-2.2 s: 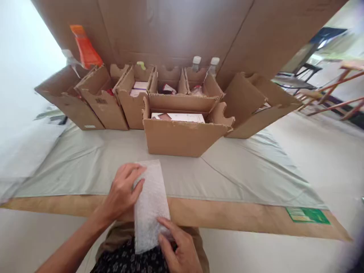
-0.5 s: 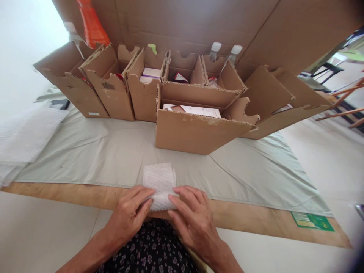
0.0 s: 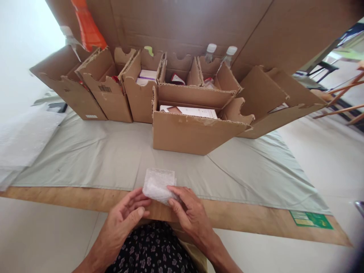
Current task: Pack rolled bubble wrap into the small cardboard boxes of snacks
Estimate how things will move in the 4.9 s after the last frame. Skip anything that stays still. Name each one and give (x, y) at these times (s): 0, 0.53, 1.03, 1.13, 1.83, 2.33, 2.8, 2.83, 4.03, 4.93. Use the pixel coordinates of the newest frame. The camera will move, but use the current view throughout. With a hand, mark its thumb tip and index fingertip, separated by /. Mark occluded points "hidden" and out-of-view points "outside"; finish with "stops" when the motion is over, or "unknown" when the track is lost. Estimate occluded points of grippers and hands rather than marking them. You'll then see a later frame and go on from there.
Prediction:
bubble wrap sheet: (159, 186) (173, 220) (185, 211) (186, 208) (243, 106) (236, 114) (230, 116) (231, 116) (231, 128) (229, 129)
left hand: (142, 201)/(144, 188) (178, 231)/(184, 211) unknown
right hand: (172, 200)/(165, 190) (180, 238)/(177, 188) (196, 221)/(189, 205) (204, 214)/(200, 201) (251, 105)/(259, 98) (240, 111)/(251, 115) (231, 113)/(231, 102) (232, 110)/(232, 103) (230, 131)/(231, 127) (227, 126)/(229, 125)

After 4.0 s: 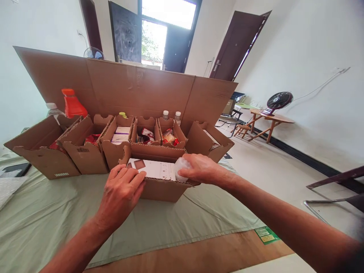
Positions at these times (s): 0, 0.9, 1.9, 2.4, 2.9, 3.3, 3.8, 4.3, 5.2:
cardboard box with white carton: (156, 176) (155, 174) (154, 174) (155, 173) (159, 157) (175, 196) (215, 216) (229, 194) hidden
left hand: (141, 177)/(146, 175) (141, 180)/(146, 182) (141, 180)/(145, 180) (130, 186)/(119, 164) (135, 200)/(122, 171) (147, 212)/(138, 187) (177, 208)/(175, 189) (175, 213)/(168, 191) (171, 217)/(173, 202)
right hand: (182, 172)/(183, 168) (180, 168)/(183, 165) (177, 168)/(177, 169) (189, 189)/(190, 175) (199, 185)/(197, 185) (206, 226)/(215, 204) (249, 257)/(245, 213) (234, 220)/(263, 207) unknown

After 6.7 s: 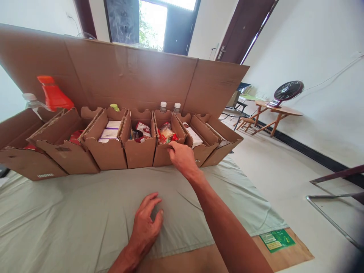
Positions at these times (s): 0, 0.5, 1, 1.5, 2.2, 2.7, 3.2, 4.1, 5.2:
cardboard box with red and yellow snack bag: (169, 138) (201, 211) (186, 219) (131, 175) (128, 178) stops
bubble wrap sheet: hidden hidden hidden hidden outside outside outside (148, 261) (144, 260)
left hand: (158, 210)/(162, 201) (140, 196)/(131, 184) (142, 232)/(137, 205) (115, 201)/(101, 181) outside outside outside outside outside
right hand: (170, 149)/(167, 147) (250, 258)/(239, 249) (213, 235)/(212, 227) (159, 196)/(161, 192) (158, 193)/(162, 190) (162, 195)/(162, 187) (165, 195)/(165, 185) (172, 222)/(168, 213) (185, 271)/(175, 264)

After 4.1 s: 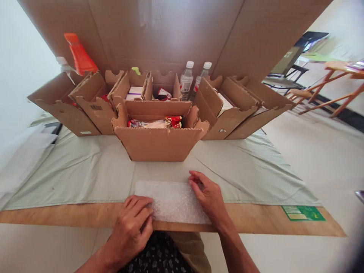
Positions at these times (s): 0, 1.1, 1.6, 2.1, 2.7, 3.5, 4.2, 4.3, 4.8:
bubble wrap sheet: (172, 202) (168, 201) (170, 202) (171, 204) (159, 201) (161, 198) (164, 200) (164, 199) (164, 196)
left hand: (147, 213)/(155, 214) (144, 222)/(152, 210) (134, 211)/(144, 210) (135, 193)/(145, 193) (135, 254)/(149, 235) (146, 220)/(149, 214) (145, 227)/(153, 222) (147, 218)/(154, 214) (151, 208)/(153, 199)
right hand: (194, 180)/(190, 173) (203, 216)/(194, 209) (208, 216)/(204, 215) (205, 238)/(193, 234) (152, 239)/(146, 244) (171, 224)/(168, 212) (172, 222)/(164, 219) (172, 217)/(165, 211) (177, 217)/(168, 212)

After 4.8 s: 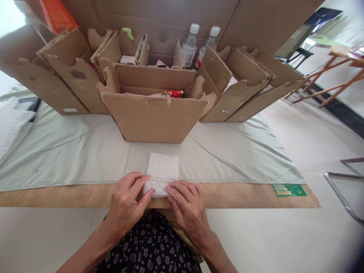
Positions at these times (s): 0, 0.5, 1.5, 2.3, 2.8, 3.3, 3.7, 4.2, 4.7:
cardboard box with red and yellow snack bag: (155, 105) (155, 105) (155, 105) (160, 101) (156, 101) (157, 99) (160, 111) (174, 133) (191, 146)
bubble wrap sheet: (162, 176) (163, 177) (166, 200) (178, 146) (183, 121) stops
left hand: (149, 187)/(150, 179) (151, 177)/(153, 175) (162, 203)/(158, 171) (135, 117)/(148, 114) (134, 122)/(148, 118) (116, 124)/(92, 91) (139, 132)/(126, 114) (143, 167)/(131, 144) (155, 182)/(144, 157)
right hand: (175, 195)/(166, 190) (177, 192)/(170, 183) (169, 199)/(167, 185) unknown

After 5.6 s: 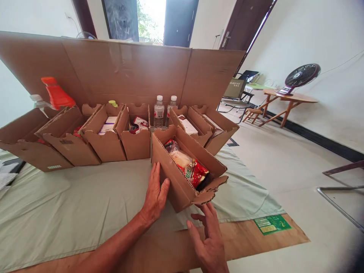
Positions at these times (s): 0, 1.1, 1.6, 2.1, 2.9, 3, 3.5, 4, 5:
cardboard box with red and yellow snack bag: (185, 167) (162, 137) (161, 129) (154, 126) stops
cardboard box with maroon snack pouch: (135, 132) (135, 132) (135, 132) (135, 132) (133, 159) (139, 178) (172, 190) (158, 182) (137, 168)
left hand: (167, 179)/(159, 163) (157, 175)/(153, 160) (157, 176)/(153, 160) (158, 176)/(151, 160) (151, 246)/(160, 226) (138, 265)/(149, 249) (119, 207)/(115, 186) (115, 213)/(114, 199) (111, 199)/(107, 188)
right hand: (191, 220)/(197, 199) (161, 178)/(154, 167) (159, 165)/(154, 153) (156, 150)/(151, 143) (151, 179)/(147, 181) (167, 200)/(163, 202) (207, 234)/(210, 211) unknown

